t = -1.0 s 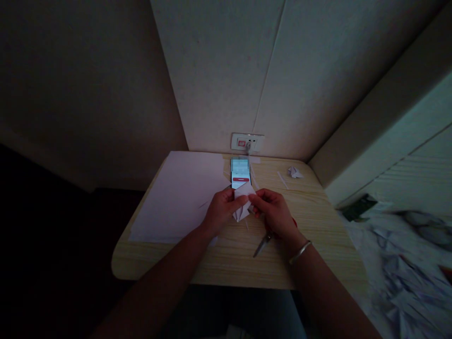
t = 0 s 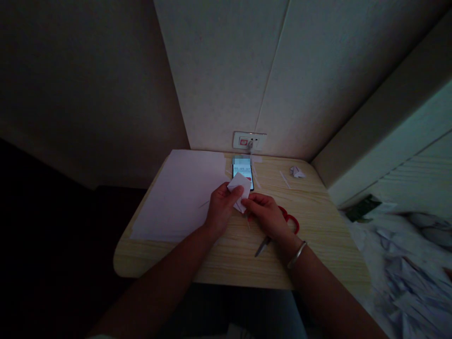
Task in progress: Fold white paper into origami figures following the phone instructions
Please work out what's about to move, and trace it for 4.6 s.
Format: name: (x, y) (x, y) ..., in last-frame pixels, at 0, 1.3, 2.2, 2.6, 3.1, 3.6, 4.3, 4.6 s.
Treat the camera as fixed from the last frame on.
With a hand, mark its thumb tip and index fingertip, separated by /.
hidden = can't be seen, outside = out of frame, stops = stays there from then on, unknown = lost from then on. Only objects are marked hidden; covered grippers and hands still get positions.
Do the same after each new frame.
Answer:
partly folded white origami paper: (240, 190) (240, 189) (241, 188) (242, 190) (247, 190) (249, 194) (255, 196) (257, 197)
left hand: (243, 187)/(242, 189) (243, 187)/(245, 186) (238, 183)/(237, 185) (239, 186)/(239, 186) (242, 188)/(242, 185) (243, 190)/(238, 190) (254, 201)/(252, 196) (255, 203)/(253, 199)
right hand: (243, 200)/(241, 206) (243, 201)/(242, 201) (251, 194)/(252, 194) (257, 192)/(254, 193) (261, 188)/(260, 188) (273, 184)/(269, 180) (265, 192)/(271, 183) (265, 193)/(268, 184)

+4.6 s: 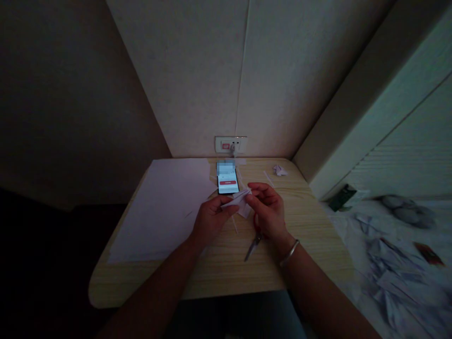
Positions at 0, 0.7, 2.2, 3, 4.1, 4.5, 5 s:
partly folded white origami paper: (240, 201) (238, 208) (239, 215) (238, 215) (236, 213) (237, 217) (238, 218)
left hand: (239, 207)/(237, 203) (236, 211)/(238, 204) (233, 213)/(239, 206) (231, 213)/(239, 205) (230, 199)/(235, 196) (234, 205)/(234, 203) (235, 207)/(233, 205)
right hand: (247, 196)/(249, 187) (241, 213)/(242, 209) (239, 232)/(241, 212) (238, 235)/(243, 213) (241, 203)/(242, 204) (239, 204)/(239, 208) (236, 206)/(238, 210)

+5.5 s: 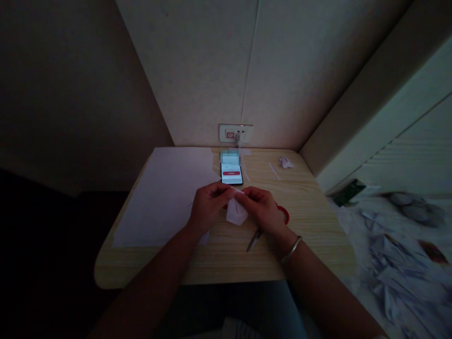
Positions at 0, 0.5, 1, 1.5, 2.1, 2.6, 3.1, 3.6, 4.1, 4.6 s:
partly folded white origami paper: (237, 207) (229, 196) (229, 188) (223, 185) (233, 202) (231, 208) (231, 206) (231, 200) (230, 203) (233, 198)
left hand: (235, 190)/(233, 191) (228, 185)/(225, 189) (224, 182)/(222, 179) (229, 184)/(231, 176) (237, 199)/(241, 197) (241, 199)/(242, 202) (240, 195)/(241, 200) (238, 194)/(238, 195) (239, 195)/(239, 197) (235, 189)/(236, 192)
right hand: (237, 196)/(237, 200) (234, 196)/(237, 202) (239, 194)/(241, 195) (232, 206)/(227, 201) (242, 194)/(243, 191) (243, 199)/(244, 198) (244, 200)/(244, 200) (245, 191)/(243, 192) (239, 191)/(241, 198) (241, 189)/(242, 194)

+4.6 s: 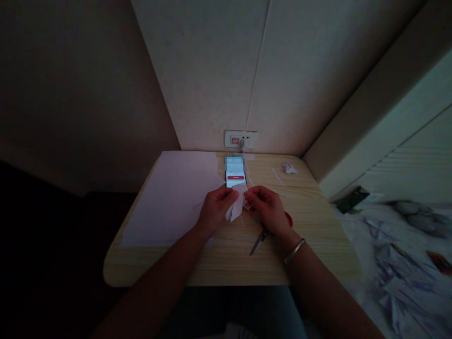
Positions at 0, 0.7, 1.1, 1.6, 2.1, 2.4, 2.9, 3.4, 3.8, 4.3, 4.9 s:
left hand: (240, 193)/(241, 195) (243, 194)/(242, 193) (240, 193)/(241, 193) (236, 188)/(243, 190) (241, 193)/(241, 189) (241, 195)/(240, 194) (240, 194)/(238, 197) (241, 195)/(242, 193) (241, 195)/(243, 194) (242, 195)/(242, 194) (237, 190)/(234, 188)
right hand: (245, 192)/(246, 198) (249, 193)/(248, 188) (249, 196)/(242, 191) (244, 201)/(236, 193) (248, 193)/(248, 183) (244, 196)/(246, 194) (242, 198)/(243, 197) (245, 194)/(245, 195) stops

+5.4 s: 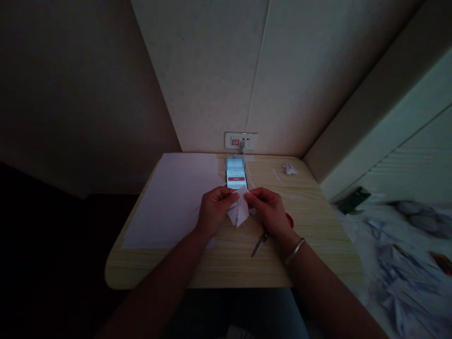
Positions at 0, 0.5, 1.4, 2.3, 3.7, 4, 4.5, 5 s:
partly folded white origami paper: (239, 206) (242, 205) (229, 188) (234, 188) (233, 188) stops
left hand: (240, 195)/(237, 194) (247, 202)/(244, 198) (235, 189)/(228, 183) (243, 199)/(237, 185) (242, 196)/(236, 185) (238, 193)/(233, 184) (241, 196)/(238, 185) (241, 197)/(237, 185)
right hand: (246, 196)/(247, 198) (247, 194)/(247, 197) (240, 208)/(235, 200) (246, 197)/(248, 200) (245, 195)/(248, 198) (239, 199)/(243, 197) (242, 195)/(243, 200) (241, 198)/(245, 202)

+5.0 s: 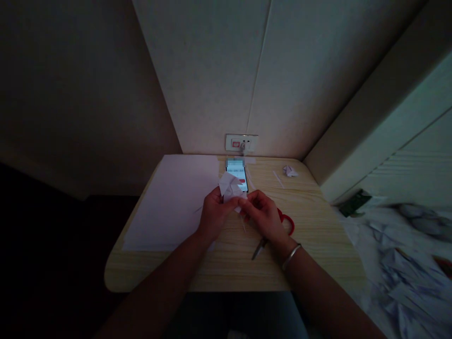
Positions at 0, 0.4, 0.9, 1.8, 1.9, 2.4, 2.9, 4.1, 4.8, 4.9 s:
partly folded white origami paper: (231, 189) (231, 190) (227, 189) (240, 205) (239, 209) (236, 201) stops
left hand: (242, 199)/(238, 187) (241, 199)/(238, 190) (238, 195)/(234, 189) (244, 208)/(244, 205) (247, 216)/(243, 213) (243, 202)/(240, 201) stops
right hand: (242, 200)/(246, 204) (244, 200)/(246, 204) (242, 200)/(241, 199) (251, 195)/(248, 190) (248, 198)/(245, 194) (245, 202)/(245, 191) (246, 201)/(243, 190) (246, 200)/(244, 190) (246, 198)/(248, 188) (246, 198)/(249, 187)

